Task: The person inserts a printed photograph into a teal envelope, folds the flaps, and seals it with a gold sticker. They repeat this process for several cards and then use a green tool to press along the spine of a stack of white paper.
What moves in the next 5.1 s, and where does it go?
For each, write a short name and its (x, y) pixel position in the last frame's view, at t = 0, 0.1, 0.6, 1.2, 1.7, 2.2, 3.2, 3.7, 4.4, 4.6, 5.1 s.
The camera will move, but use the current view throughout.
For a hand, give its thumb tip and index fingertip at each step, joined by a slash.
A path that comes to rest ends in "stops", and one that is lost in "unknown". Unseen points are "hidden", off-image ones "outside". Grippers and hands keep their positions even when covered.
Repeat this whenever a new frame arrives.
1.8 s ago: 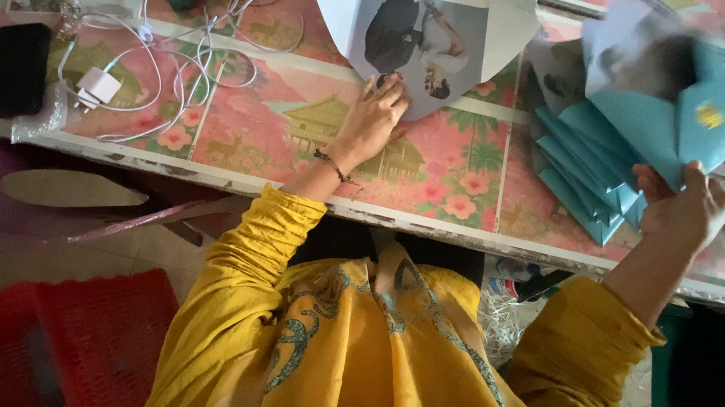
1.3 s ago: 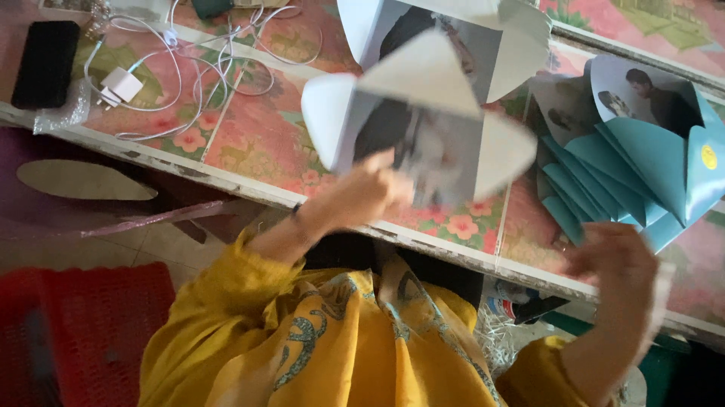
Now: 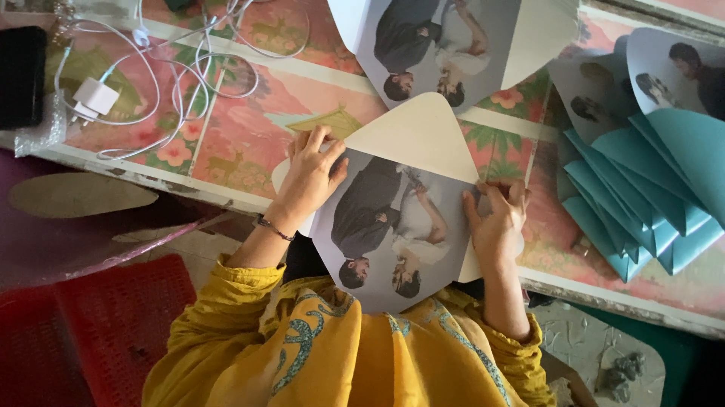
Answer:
teal photo envelope with gold seal: (397, 215) (397, 216) (393, 216) (396, 204) (392, 203) (362, 200) (402, 219) (396, 216) (395, 231) (451, 198) (628, 140)
left hand: (346, 162)/(340, 154) (341, 164)/(340, 153) (293, 189)/(276, 173) (365, 215)/(356, 174) (366, 217)/(358, 172) (364, 216)/(356, 172) (406, 184)/(413, 160) (398, 209)/(420, 174) (362, 193)/(344, 145) (338, 178)/(328, 134) (399, 114)/(405, 114)
right hand: (469, 194)/(480, 187) (469, 199)/(480, 190) (486, 227)/(498, 220) (409, 218)/(434, 197) (409, 219)/(432, 197) (423, 218)/(430, 200) (364, 254)/(370, 197) (409, 221)/(423, 202) (413, 201)/(437, 153) (523, 198)/(539, 177) (702, 269)/(694, 213)

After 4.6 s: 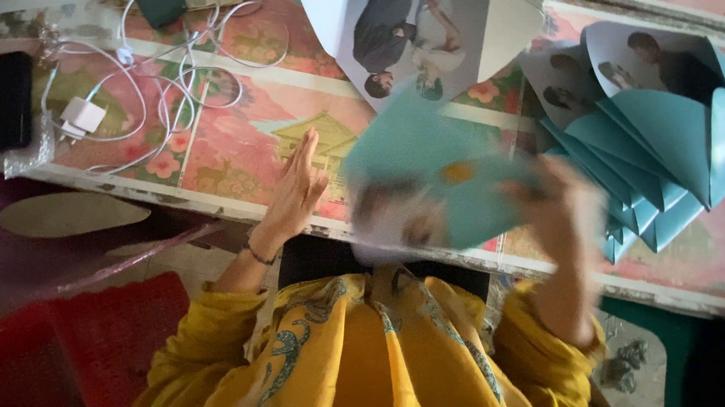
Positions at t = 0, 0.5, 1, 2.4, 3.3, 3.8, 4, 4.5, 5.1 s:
teal photo envelope with gold seal: (431, 181) (627, 105) stops
teal photo envelope with gold seal: (412, 43) (413, 42) (404, 48) (382, 206) (385, 212) (376, 207) stops
left hand: (326, 178)/(313, 135) (383, 113)/(388, 113) (369, 113)/(374, 126) (334, 157)/(322, 143) (325, 169)/(322, 149) (314, 192)/(296, 165) (353, 212)/(332, 165) (354, 217)/(336, 172) (352, 214)/(336, 172)
right hand: (508, 186)/(522, 165) (688, 246)/(676, 192) (652, 188)/(687, 163) (458, 169)/(466, 159) (468, 183)/(472, 163) (445, 209)/(465, 187) (393, 223)/(417, 187) (397, 214)/(415, 185) (411, 213)/(415, 186)

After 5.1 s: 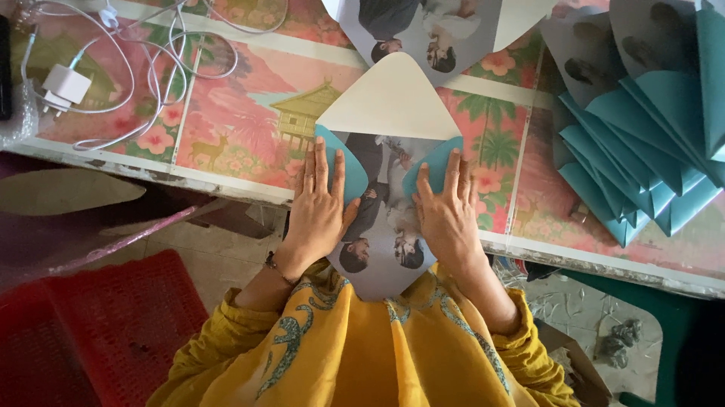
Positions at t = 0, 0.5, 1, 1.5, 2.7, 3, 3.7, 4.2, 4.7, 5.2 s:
teal photo envelope with gold seal: (386, 189) (385, 188) (382, 207) (383, 201) (387, 197) (386, 200) (583, 97) (710, 103) (686, 98) (659, 110)
stack of folded teal envelopes: (639, 141) (639, 141) (639, 141) (639, 141) (639, 141) (639, 141) (639, 141) (639, 141) (639, 141) (656, 152)
left hand: (358, 196)/(341, 151) (343, 198)/(342, 154) (401, 170)/(403, 134) (372, 183)/(419, 166) (401, 211)/(410, 155) (377, 199)/(357, 138) (320, 161)/(315, 120) (374, 156)/(371, 126) (558, 200)/(551, 192) (629, 158)/(609, 145)
right hand: (419, 195)/(424, 167) (361, 235)/(359, 179) (360, 231)/(363, 178) (360, 237)/(366, 190) (408, 175)/(411, 142) (402, 180)/(433, 137) (593, 172)/(621, 158) (677, 145)/outside (712, 108)/outside (694, 126)/outside

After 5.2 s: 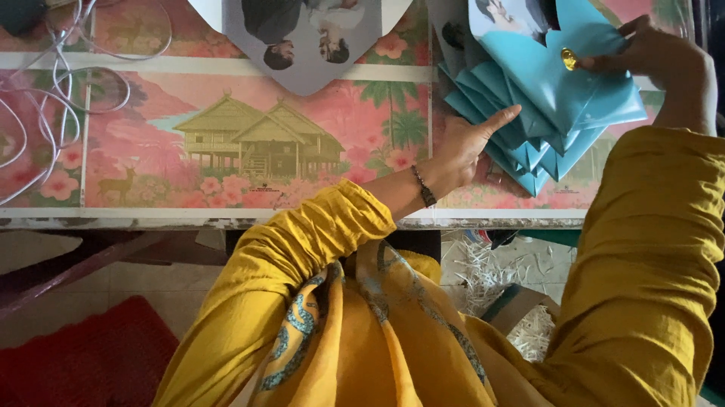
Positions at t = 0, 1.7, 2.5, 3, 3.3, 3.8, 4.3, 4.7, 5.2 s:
teal photo envelope with gold seal: (555, 62) (340, 167) (325, 133) (328, 162) (318, 134) (326, 152) (322, 184) (316, 174) (320, 169)
stack of folded teal envelopes: (538, 99) (322, 112) (317, 121) (306, 97) (306, 102) (314, 122) (304, 133) (309, 148) (324, 166)
left hand: (518, 110)/(506, 102) (152, 84)/(195, 66) (258, 148)/(212, 83) (248, 173)/(189, 77) (251, 147)/(200, 80) (251, 161)/(199, 93) (245, 204)/(175, 84) (252, 169)/(195, 106) (266, 187)/(256, 171)
right hand: (584, 71)/(625, 34) (396, 177)/(411, 119) (376, 171)/(388, 109) (387, 197)/(377, 163) (353, 169)/(356, 122) (379, 165)/(387, 140) (398, 181)/(396, 165) (379, 165)/(398, 140) (378, 193)/(389, 192)

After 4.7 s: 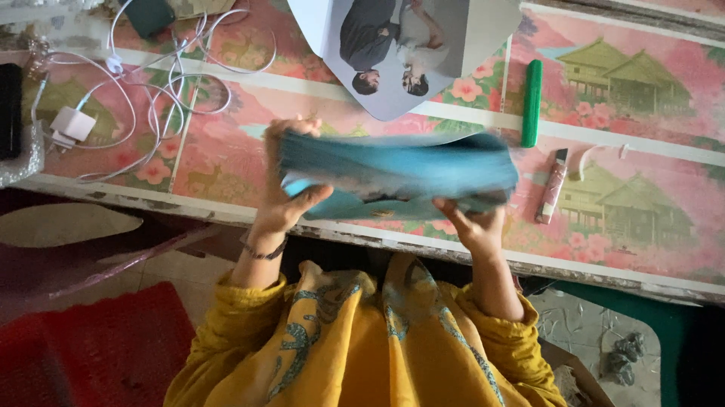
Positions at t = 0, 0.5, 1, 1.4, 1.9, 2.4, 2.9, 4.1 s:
teal photo envelope with gold seal: (385, 198) (386, 193) (386, 189) (387, 186) (382, 197) (385, 197) (386, 204) (611, 143)
stack of folded teal envelopes: (394, 175) (390, 191) (392, 153) (390, 163) (386, 174) (388, 180) (389, 166) (611, 154)
left hand: (336, 185)/(302, 124) (329, 201)/(323, 185) (330, 216)/(329, 202) (326, 216)/(327, 205) (322, 186)/(301, 157) (332, 219)/(329, 201) (331, 230)/(330, 199) (401, 235)/(395, 182)
right hand: (440, 198)/(460, 176) (430, 223)/(440, 223) (432, 219)/(437, 215) (416, 215)/(432, 195) (409, 212)/(415, 198) (423, 219)/(435, 206) (418, 227)/(426, 220) (596, 209)/(605, 189)

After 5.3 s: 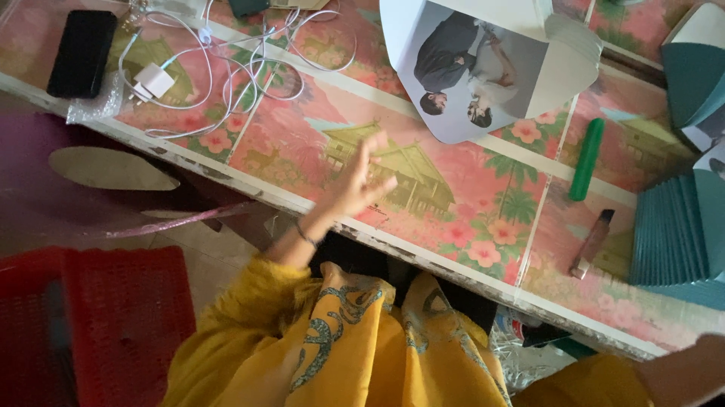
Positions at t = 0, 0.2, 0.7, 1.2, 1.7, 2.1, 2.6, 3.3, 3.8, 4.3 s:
stack of unfolded white photo envelope sheets: (478, 62) (478, 62) (474, 56) (449, 114) (423, 172) (418, 164) (412, 176) (408, 185) (402, 194) (438, 121)
left hand: (397, 180)/(385, 134) (394, 100)/(365, 58) (397, 35)/(388, 21) (363, 92)/(360, 87) (394, 107)/(373, 61) (449, 170)/(448, 122) (442, 172)/(439, 127) (436, 186)/(431, 141) (435, 189)/(429, 145) (462, 127)/(459, 74)

